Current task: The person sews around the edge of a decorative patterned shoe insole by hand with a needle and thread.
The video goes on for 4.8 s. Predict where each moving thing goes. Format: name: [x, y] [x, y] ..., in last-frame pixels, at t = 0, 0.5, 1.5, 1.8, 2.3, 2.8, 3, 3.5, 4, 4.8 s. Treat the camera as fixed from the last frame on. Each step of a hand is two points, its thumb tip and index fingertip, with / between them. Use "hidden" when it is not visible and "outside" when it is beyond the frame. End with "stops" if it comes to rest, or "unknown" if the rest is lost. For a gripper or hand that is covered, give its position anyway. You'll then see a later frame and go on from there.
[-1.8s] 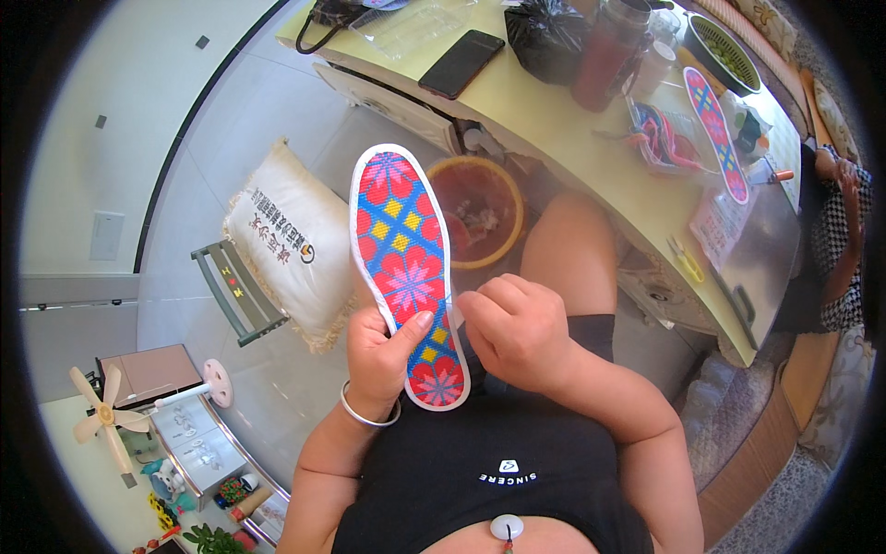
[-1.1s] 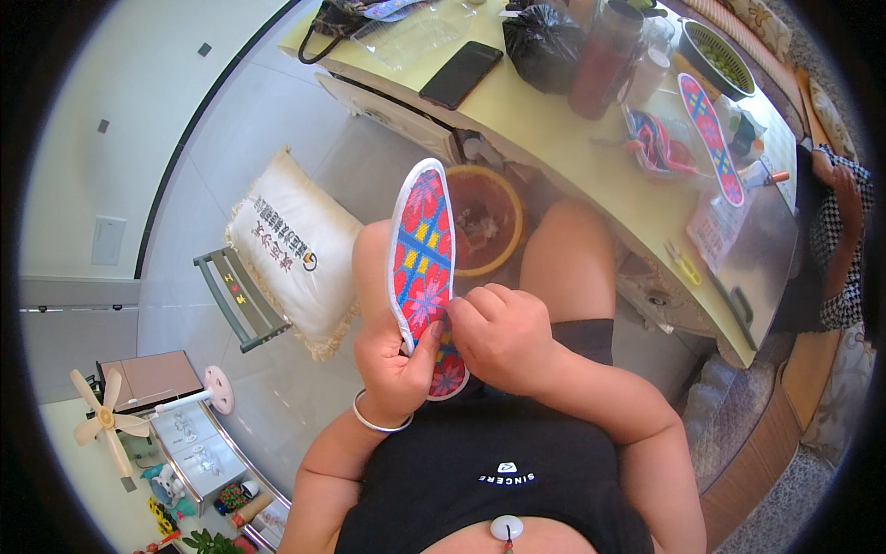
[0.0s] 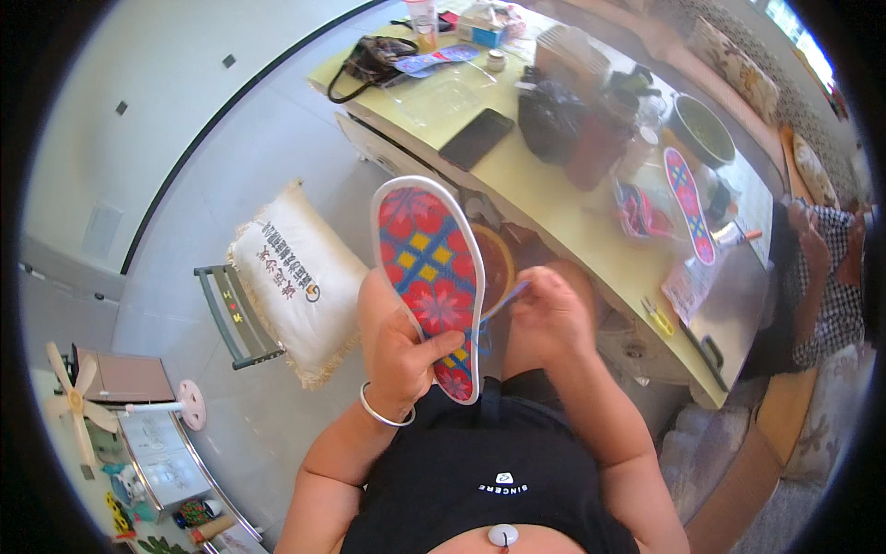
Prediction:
floral embroidered insole: [433, 284] [341, 282] [443, 306] [419, 315] [419, 315] [435, 306] [446, 311] [453, 314] stops
needle with blue thread: [509, 295] [801, 339] [483, 323] [448, 342] [445, 346] [461, 330] [483, 335] hidden hidden hidden
left hand: [461, 342]/[453, 288] [364, 305]/[354, 277] [436, 327]/[459, 320] [399, 313]/[436, 330] [399, 320]/[433, 337] [423, 327]/[444, 320] [460, 337]/[454, 306] [467, 342]/[460, 314] [469, 345]/[460, 322] [466, 348]/[458, 324]
right hand: [540, 272]/[529, 269] [828, 315]/[828, 311] [499, 327]/[499, 322] [455, 348]/[458, 341] [455, 349]/[452, 343] [469, 334]/[470, 327] [482, 340]/[478, 339] [483, 344]/[478, 339] [480, 343]/[473, 337] [475, 346]/[456, 336]

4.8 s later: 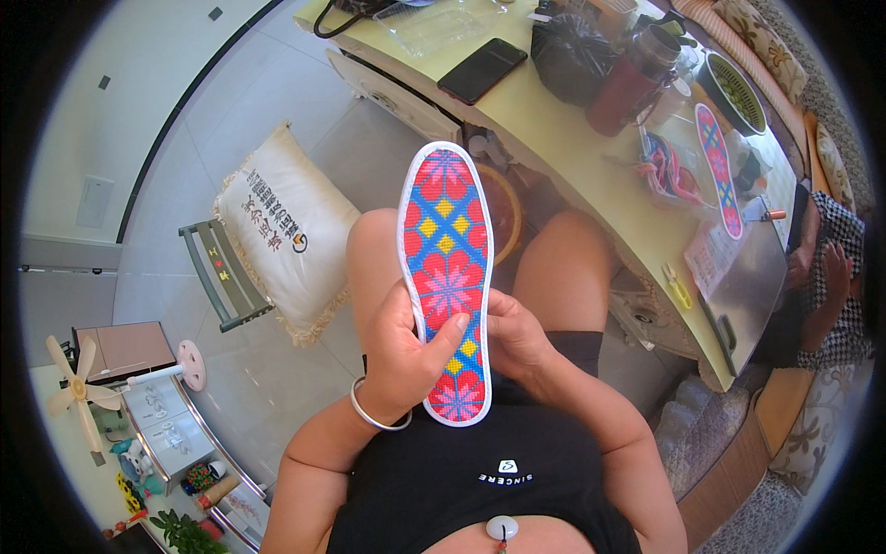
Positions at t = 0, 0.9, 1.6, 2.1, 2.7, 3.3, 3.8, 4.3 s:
floral embroidered insole: [447, 283] [445, 287] [451, 289] [431, 285] [428, 285] [408, 256] [404, 245] [295, 234]
needle with blue thread: hidden hidden hidden [467, 318] [465, 315] [470, 286] [509, 298] [801, 317]
left hand: [464, 317]/[455, 287] [466, 321]/[456, 290] [472, 332]/[467, 300] [459, 326]/[452, 293] [452, 329]/[448, 296] [438, 297]/[437, 278] [419, 283]/[418, 263] [322, 260]/[318, 246]
right hand: [476, 312]/[454, 298] [475, 310]/[466, 305] [475, 314]/[464, 309] [502, 301]/[503, 295] [481, 320]/[482, 313] [493, 289]/[494, 275] [620, 305]/[613, 285] [851, 310]/[850, 293]

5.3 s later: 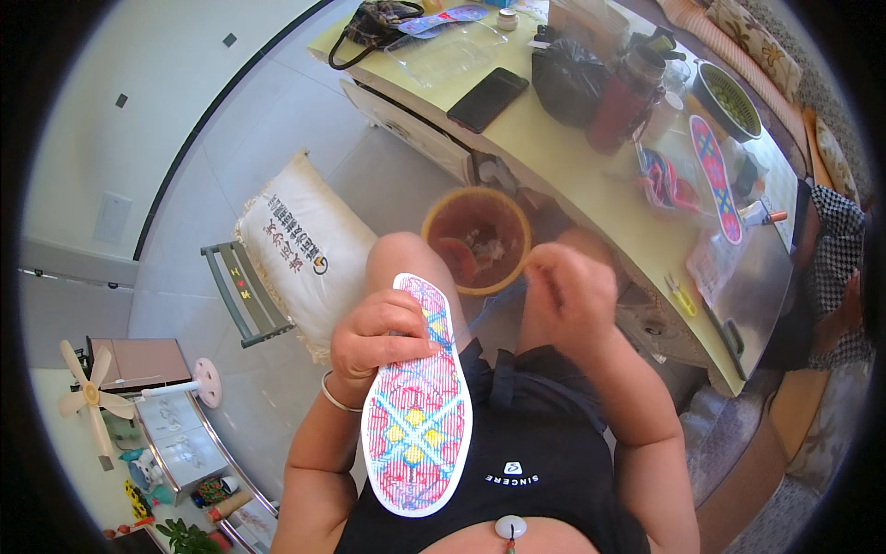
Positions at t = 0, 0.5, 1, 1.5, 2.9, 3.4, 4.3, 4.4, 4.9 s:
floral embroidered insole: [417, 395] [421, 400] [324, 359] [287, 262] [559, 355] [585, 394] [584, 382] stops
needle with blue thread: [509, 291] [463, 345] [531, 265] [634, 269] [651, 265] [631, 330] [605, 319] stops
left hand: [431, 362]/[436, 347] [433, 364]/[440, 348] [362, 348]/[376, 341] [314, 275]/[298, 256] [526, 344]/[537, 331] [557, 392]/[570, 386] [592, 306]/[593, 308] [594, 305]/[595, 307] [588, 309]/[586, 303]
right hand: [534, 269]/[533, 264] [474, 336]/[474, 329] [555, 255]/[561, 249] [705, 250]/[701, 241] [670, 252]/[664, 262] [664, 304]/[653, 308] [618, 325]/[616, 326] stops

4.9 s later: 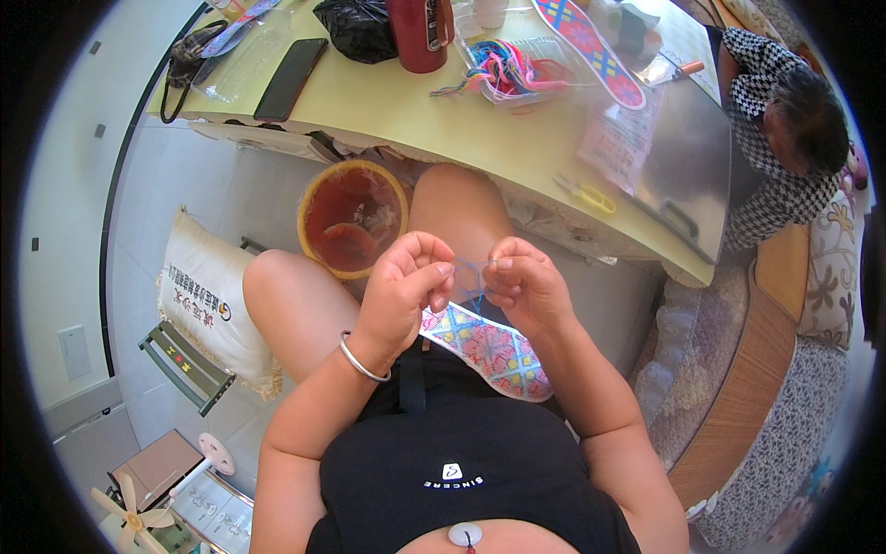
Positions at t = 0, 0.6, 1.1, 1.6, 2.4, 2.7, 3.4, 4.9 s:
floral embroidered insole: [483, 346] [483, 346] [496, 348] [194, 233] [182, 277] [276, 244] [303, 277] [312, 279]
needle with blue thread: [471, 273] [478, 276] [510, 271] hidden hidden [496, 221] [361, 284] [346, 309]
left hand: [448, 264]/[445, 256] [436, 262]/[436, 240] [464, 336]/[474, 324] [206, 242]/[206, 235] [218, 282]/[205, 262] [297, 271]/[298, 251] [330, 306]/[335, 288] [337, 323]/[333, 310]
right hand: [500, 262]/[500, 262] [524, 240]/[519, 240] [546, 216]/[540, 209] [708, 220]/[707, 210] [743, 198]/[741, 189] [535, 196]/[525, 183] [369, 279]/[377, 280] [363, 313]/[357, 312]

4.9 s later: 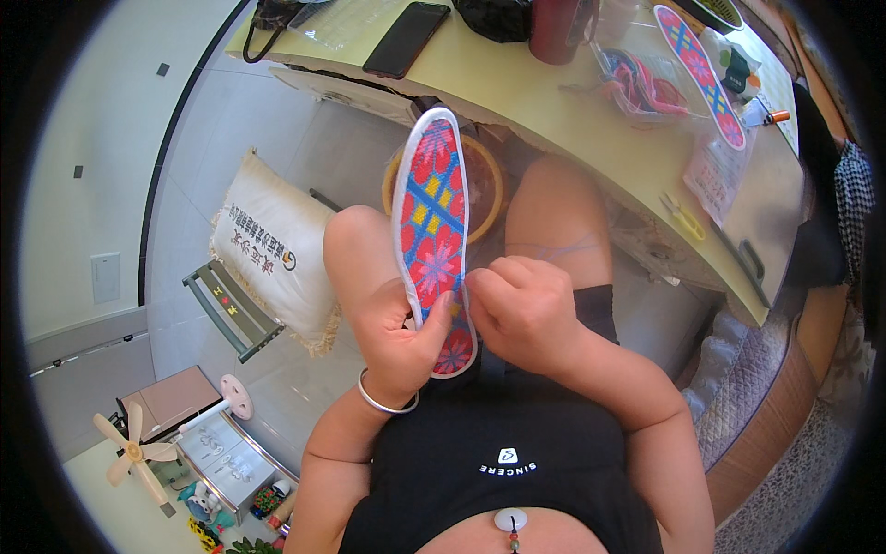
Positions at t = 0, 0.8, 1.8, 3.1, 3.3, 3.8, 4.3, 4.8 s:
floral embroidered insole: [435, 247] [400, 237] [255, 266] [420, 246] [432, 242] [450, 248] [436, 257] [445, 261]
needle with blue thread: [464, 284] [475, 268] [810, 266] hidden hidden [477, 267] hidden hidden
left hand: [448, 296]/[447, 282] [442, 285]/[434, 243] [275, 274]/[268, 254] [440, 286]/[436, 254] [452, 278]/[444, 243] [450, 270]/[460, 254] [435, 281]/[455, 261] [440, 284]/[464, 267]
right hand: [480, 291]/[479, 289] [478, 255]/[472, 259] [851, 273]/[852, 269] [513, 259]/[515, 239] [475, 273]/[466, 258] [477, 274]/[479, 281] [491, 292]/[496, 298] [490, 282]/[516, 299]

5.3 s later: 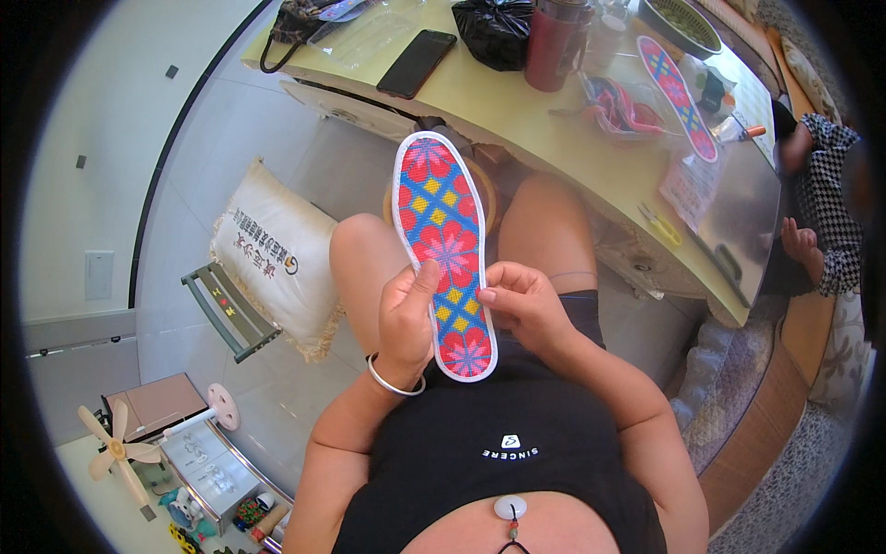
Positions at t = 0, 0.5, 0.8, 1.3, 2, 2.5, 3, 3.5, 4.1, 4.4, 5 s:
floral embroidered insole: [446, 253] [454, 250] [458, 207] [469, 221] [510, 230] [527, 217] [529, 231] [518, 247] [510, 254] [510, 264] [518, 278]
needle with blue thread: hidden hidden hidden [584, 268] hidden hidden [571, 232] [516, 256] [505, 256] [510, 259] [517, 269]
left hand: [428, 261]/[457, 253] [441, 251]/[457, 242] [495, 272]/[503, 248] [451, 242]/[474, 239] [499, 247]/[511, 242] [510, 263]/[512, 251] [488, 251]/[496, 249] [488, 259]/[489, 257] [490, 261]/[493, 262] [494, 267]/[500, 263] [504, 278]/[512, 273]
right hand: [484, 291]/[481, 289] [489, 283]/[487, 283] [513, 264]/[516, 258] [609, 250]/[603, 255] [572, 260]/[572, 254] [545, 252]/[545, 254] [578, 239]/[578, 233] [527, 256]/[531, 254] [525, 255]/[522, 252] [531, 261]/[525, 258] [530, 273]/[528, 268]

